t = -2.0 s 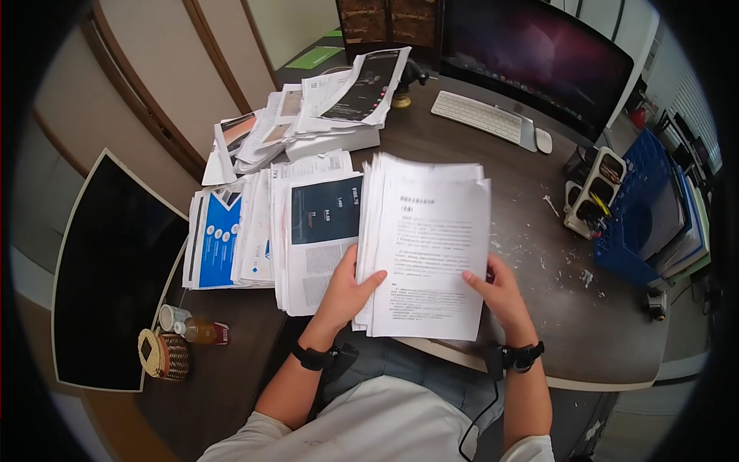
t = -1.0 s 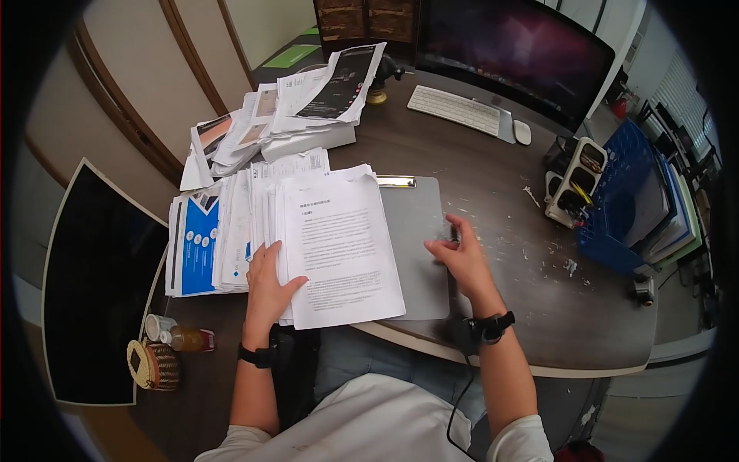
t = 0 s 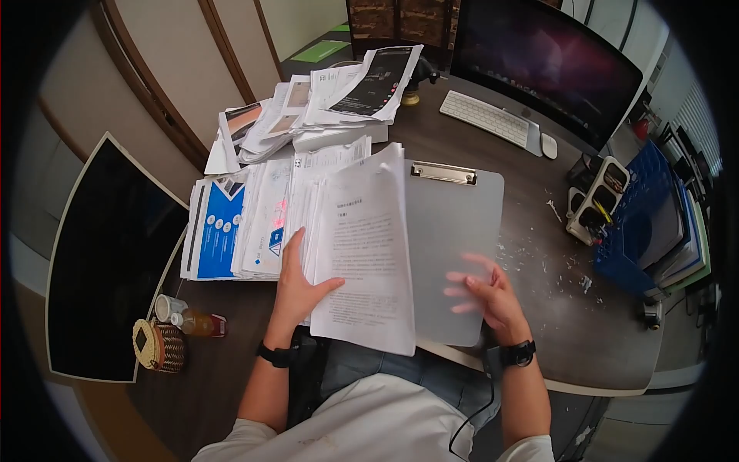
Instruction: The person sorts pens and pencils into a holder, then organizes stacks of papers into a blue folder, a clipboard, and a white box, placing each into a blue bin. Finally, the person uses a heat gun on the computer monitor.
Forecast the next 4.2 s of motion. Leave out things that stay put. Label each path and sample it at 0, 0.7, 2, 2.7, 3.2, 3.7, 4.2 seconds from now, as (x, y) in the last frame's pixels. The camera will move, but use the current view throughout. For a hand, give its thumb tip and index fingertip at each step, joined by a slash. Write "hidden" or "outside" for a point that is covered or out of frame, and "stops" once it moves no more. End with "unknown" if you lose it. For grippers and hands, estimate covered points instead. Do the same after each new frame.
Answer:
thick stack of white printed papers: (360, 252) (364, 270) (472, 274) (472, 274) (480, 282) (491, 290) (519, 284)
stapled white text document: (364, 254) (371, 274) (489, 279) (488, 279) (502, 286) (503, 298) (534, 297)
paper stack with forms and a bright blue page: (256, 219) (256, 219) (300, 220) (290, 215) stops
left hand: (339, 281)/(307, 235) (325, 262)/(287, 212) (286, 250)/(273, 217) (279, 246)/(258, 216) (430, 259)/(427, 243) (463, 280)/(464, 262) (490, 294)/(491, 260)
right hand: (465, 278)/(461, 257) (453, 289)/(463, 263) (519, 307)/(533, 278) (514, 306)/(532, 278) (523, 314)/(534, 286) (542, 310)/(558, 290) (546, 315)/(554, 295)

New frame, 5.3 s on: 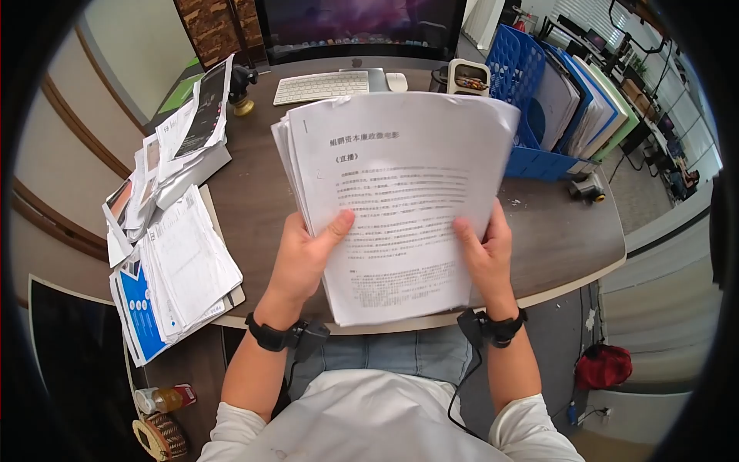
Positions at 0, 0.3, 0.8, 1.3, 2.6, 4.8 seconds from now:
thick stack of white printed papers: (397, 208) (387, 248) (403, 245) (390, 250) (398, 254) (391, 256)
stapled white text document: (401, 210) (391, 249) (441, 237) (399, 251) (606, 229) (503, 227)
left hand: (349, 211)/(359, 205) (331, 226)/(353, 226) (340, 234)/(344, 227) (342, 241)/(338, 221) (361, 249)/(333, 207) (362, 250)/(339, 208)
right hand: (450, 218)/(456, 201) (431, 246)/(439, 227) (484, 232)/(486, 224) (446, 232)/(454, 227) (552, 219)/(536, 210) (512, 223)/(506, 217)

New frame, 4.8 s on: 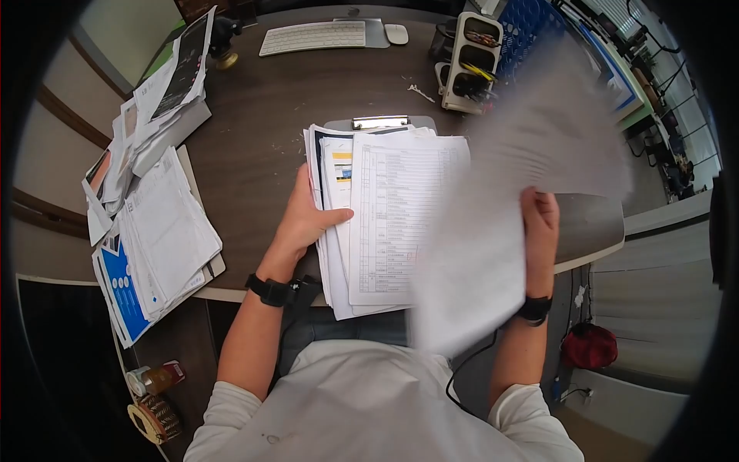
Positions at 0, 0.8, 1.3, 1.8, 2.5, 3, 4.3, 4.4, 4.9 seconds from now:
stapled white text document: (514, 196) (533, 195) (627, 260) (630, 273) (531, 203) (636, 268) (405, 233) (400, 234) (407, 231)
right hand: (524, 193)/(517, 185) (564, 185)/(549, 187) (545, 186)/(529, 190) (591, 205)/(584, 202) (568, 192)/(553, 187) (595, 214)/(593, 224) (451, 223)/(458, 208) (452, 233)/(458, 214) (433, 227)/(448, 199)

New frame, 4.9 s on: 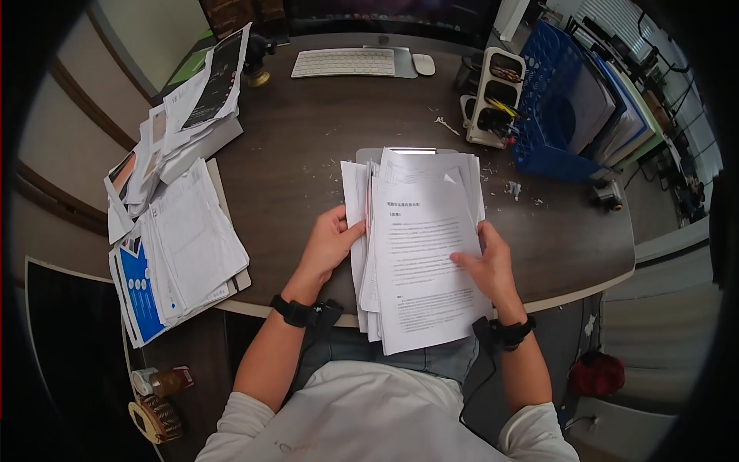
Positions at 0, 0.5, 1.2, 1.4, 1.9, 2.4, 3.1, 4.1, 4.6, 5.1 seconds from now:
thick stack of white printed papers: (419, 251) (447, 240) (415, 238) (426, 242) (406, 255) (486, 158) (455, 196) (457, 187) (450, 199) (439, 192)
stapled white text document: (430, 260) (494, 240) (425, 239) (443, 249) (410, 263) (479, 201) (453, 207) (456, 196) (449, 212) (439, 196)
left hand: (366, 219)/(370, 212) (359, 213)/(367, 208) (355, 212)/(363, 207) (349, 209)/(360, 208) (377, 234)/(369, 210) (432, 219)/(430, 191) (398, 185)/(349, 126) (361, 204)/(347, 156) (379, 233)/(361, 190) (416, 227)/(413, 209)
right hand: (454, 257)/(470, 231) (508, 254)/(516, 234) (463, 232)/(460, 222) (491, 230)/(481, 235) (457, 230)/(463, 216) (534, 207)/(549, 178) (509, 198)/(535, 163) (513, 201)/(520, 183) (450, 228)/(460, 206) (468, 251)/(468, 241)

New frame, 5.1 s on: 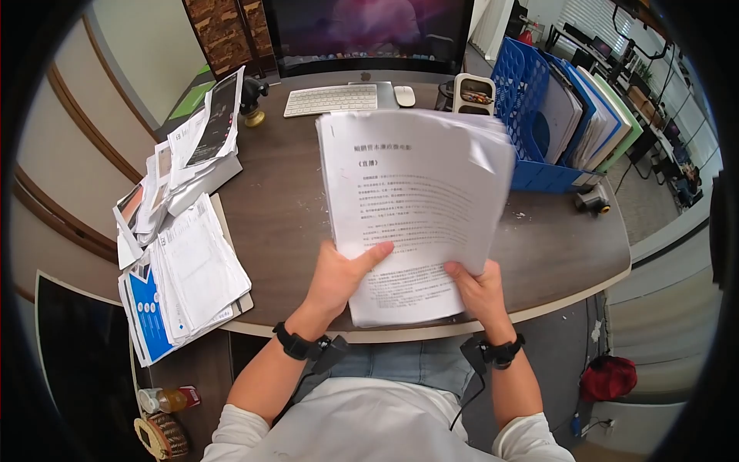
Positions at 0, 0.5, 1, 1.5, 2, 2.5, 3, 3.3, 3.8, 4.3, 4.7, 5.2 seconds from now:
thick stack of white printed papers: (411, 214) (430, 275) (413, 270) (407, 253) (408, 256) (395, 257) (387, 259) (414, 246) (603, 155) (598, 103) (565, 110) (562, 117)
stapled white text document: (411, 217) (430, 275) (413, 270) (407, 253) (408, 256) (395, 257) (387, 259) (414, 246) (603, 155) (594, 101) (562, 109) (559, 118)
grey clipboard with metal clip: (375, 322) (379, 263) (377, 285) (386, 186) (379, 193) (382, 189) (392, 187) (438, 158) (653, 138) (617, 65) (570, 75) (574, 95)
left hand: (389, 245)/(388, 231) (367, 221)/(360, 198) (372, 193)/(369, 193) (369, 183)/(377, 183) (373, 197)/(380, 179) (350, 268)/(323, 234) (330, 238)/(332, 227) (369, 258)/(376, 241) (397, 219)/(394, 189) (359, 232)/(358, 220) (360, 232)/(359, 219) (326, 232)/(325, 222)
right hand: (444, 265)/(444, 256) (470, 295)/(478, 292) (455, 287)/(467, 278) (442, 272)/(451, 268) (447, 260)/(458, 253) (443, 264)/(454, 240) (432, 273)/(439, 253) (455, 278)/(454, 248) (587, 210)/(587, 216) (594, 124)/(598, 136) (561, 133)/(563, 151) (559, 162)/(561, 178)

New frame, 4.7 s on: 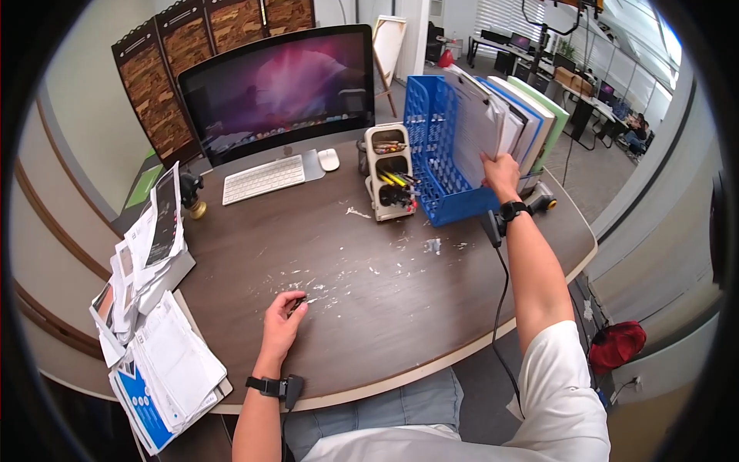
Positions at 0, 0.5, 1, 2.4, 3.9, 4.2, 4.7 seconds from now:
grey clipboard with metal clip: (476, 92) (483, 111) stops
paper stack with forms and a bright blue page: (167, 370) (167, 370) (169, 372) (342, 337) (330, 332) (319, 340) (358, 323)
flat beige file box: (224, 387) (224, 387) (237, 380) (243, 348) (406, 292) stops
left hand: (306, 306)/(303, 295) (275, 314)/(273, 304) (174, 420)/(173, 417) (297, 378)/(269, 343) (271, 339)/(278, 336) (271, 335)/(281, 332) (263, 328)/(279, 326)
right hand: (481, 152)/(488, 168) (487, 181)/(494, 195) (337, 297)/(343, 297) (413, 321)/(424, 286) (372, 330)/(379, 297) (348, 338)/(348, 312) (398, 316)/(403, 295)

